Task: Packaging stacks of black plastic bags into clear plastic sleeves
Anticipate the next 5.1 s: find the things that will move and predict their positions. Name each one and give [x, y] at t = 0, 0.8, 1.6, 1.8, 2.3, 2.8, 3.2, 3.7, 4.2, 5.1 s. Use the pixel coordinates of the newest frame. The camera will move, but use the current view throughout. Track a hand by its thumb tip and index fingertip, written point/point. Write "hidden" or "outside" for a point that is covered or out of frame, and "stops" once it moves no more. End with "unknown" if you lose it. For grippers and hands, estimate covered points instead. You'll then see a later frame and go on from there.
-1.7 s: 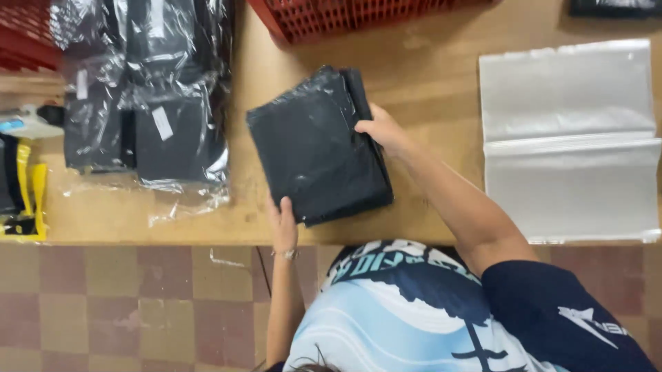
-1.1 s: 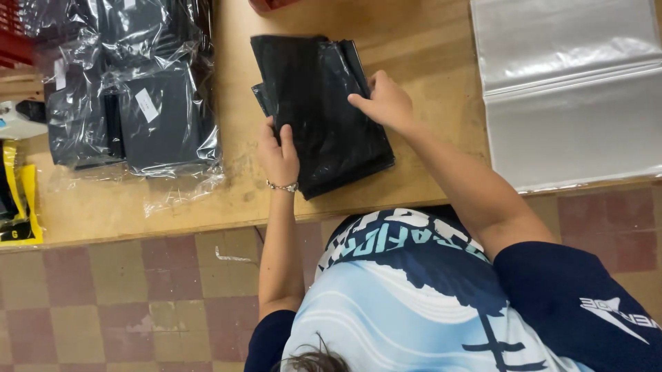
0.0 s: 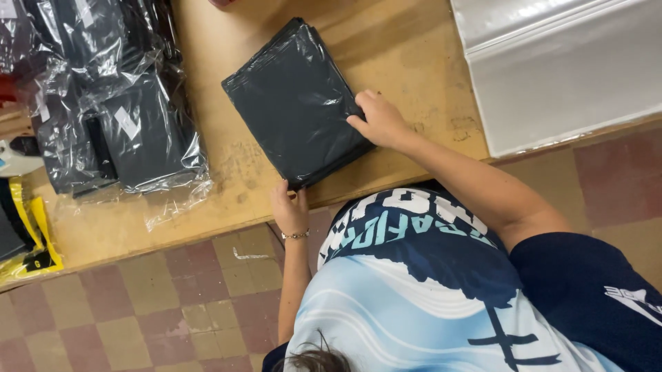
stack of folded black plastic bags: [297, 103] [296, 109] [319, 134] stops
clear plastic sleeve: [564, 57] [564, 57] [564, 57] [551, 34] [576, 21] outside outside outside [393, 68] [306, 106]
left hand: [301, 188]/[287, 180] [280, 160]/[267, 158] [472, 139]/[476, 138] [510, 156]/[523, 137] [522, 131]/[506, 137] [493, 80]/[487, 79] [450, 59]/[454, 63] [400, 48]/[400, 46] [353, 114]/[352, 117] [267, 177]/[262, 178]
right hand: [349, 119]/[360, 111] [340, 125]/[358, 104] outside outside outside outside outside [484, 54]/[490, 38] [385, 120]/[387, 112] [406, 80]/[411, 91]

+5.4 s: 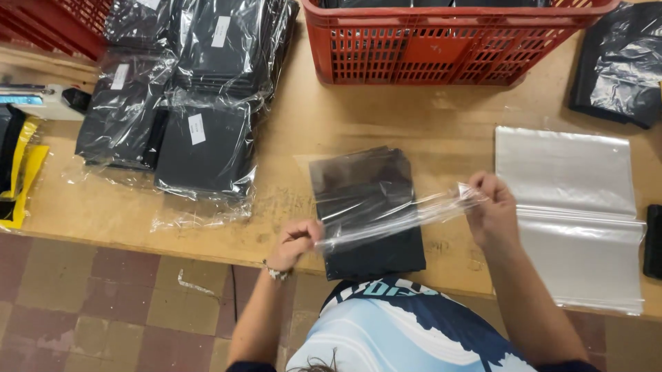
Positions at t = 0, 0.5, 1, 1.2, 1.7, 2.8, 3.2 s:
clear plastic sleeve: [393, 196] [361, 87] [356, 116] [349, 121] [360, 119] [363, 127] [361, 130]
left hand: [316, 240]/[317, 241] [284, 147]/[281, 142] [314, 177]/[312, 173] [318, 176]/[316, 178] [320, 167]/[321, 170] [330, 180]/[316, 173] [329, 175]/[313, 178]
right hand: [465, 191]/[488, 204] [431, 143]/[439, 151] [397, 154]/[391, 148] [394, 163]/[389, 162] [411, 162]/[407, 169] [402, 167]/[412, 175] [401, 170]/[412, 176]

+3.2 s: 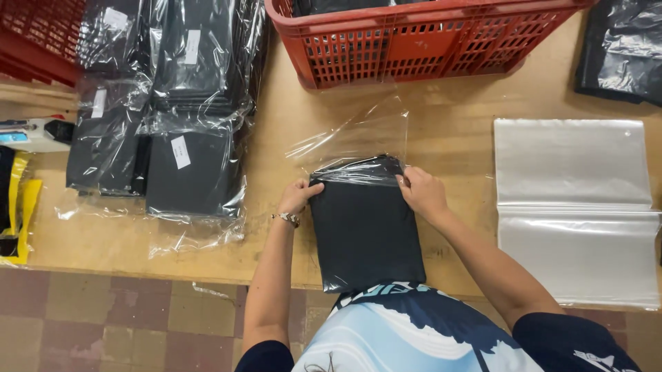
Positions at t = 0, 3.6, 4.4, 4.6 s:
stack of folded black plastic bags: [365, 224] [396, 179] stops
clear plastic sleeve: [352, 139] [414, 189] [405, 190] [405, 191]
small white paper label: hidden outside [462, 280] [456, 286]
left hand: [324, 187]/[308, 191] [411, 257]/[406, 241] [399, 249]/[397, 248] [396, 243]/[396, 245]
right hand: [397, 178]/[409, 183] outside [473, 277]/[484, 277] [463, 285]/[473, 284]

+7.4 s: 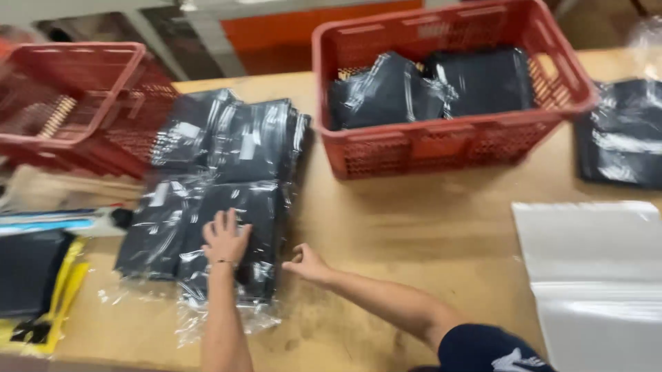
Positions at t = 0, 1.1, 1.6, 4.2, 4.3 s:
folded black plastic bag: hidden [463, 90] [372, 99] [391, 262] [391, 264]
folded black plastic bag: hidden [405, 89] [405, 89] hidden [396, 109]
left hand: [248, 225]/[233, 210] [507, 147]/[500, 153] [395, 94]/[359, 83] [360, 279]/[343, 277] [357, 283]/[342, 269]
right hand: [283, 266]/[296, 249] [577, 225]/[582, 214] [565, 222]/[569, 213] unknown

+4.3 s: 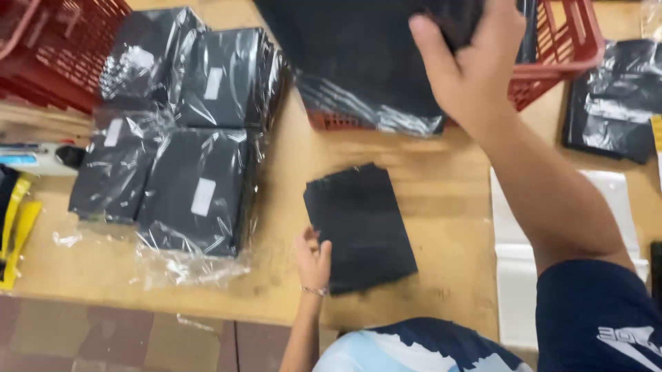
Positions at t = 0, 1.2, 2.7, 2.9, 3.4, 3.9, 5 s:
folded black plastic bag: [360, 227] [377, 280] hidden hidden hidden hidden hidden
folded black plastic bag: [372, 57] [369, 215] [373, 215] [372, 218] [371, 225] [371, 225] [401, 280]
left hand: [324, 243]/[310, 228] [328, 256]/[326, 259] [334, 255]/[326, 263] [332, 258]/[323, 256] [333, 263]/[323, 259] [361, 280]/[336, 255] [378, 36]/[400, 29]
right hand: [425, 41]/outside [409, 249]/[418, 243] [406, 234]/[414, 237] [408, 231]/[416, 240] [401, 253]/[405, 242] [396, 254]/[403, 244] [436, 222]/[440, 217]

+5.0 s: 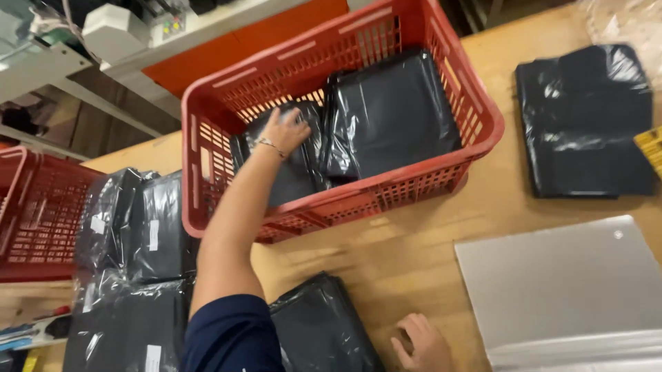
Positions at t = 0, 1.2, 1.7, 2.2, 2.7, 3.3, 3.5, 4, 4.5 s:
folded black plastic bag: [290, 160] outside [321, 323] [317, 338] [330, 358] [330, 358] [330, 358] [330, 358] hidden
folded black plastic bag: hidden hidden hidden [282, 147] [282, 147] [284, 151] [283, 140] [234, 309] [316, 346]
left hand: [290, 143]/[310, 127] outside outside outside [264, 182]/[254, 184] [266, 173]/[246, 179] [252, 142]/[244, 149] outside outside
right hand: [395, 335]/[399, 327] outside outside/[356, 355] outside/[378, 362] [393, 350]/[400, 346] [393, 354]/[401, 347] [395, 357]/[407, 355] [333, 336]/[336, 290] [346, 345]/[361, 332]

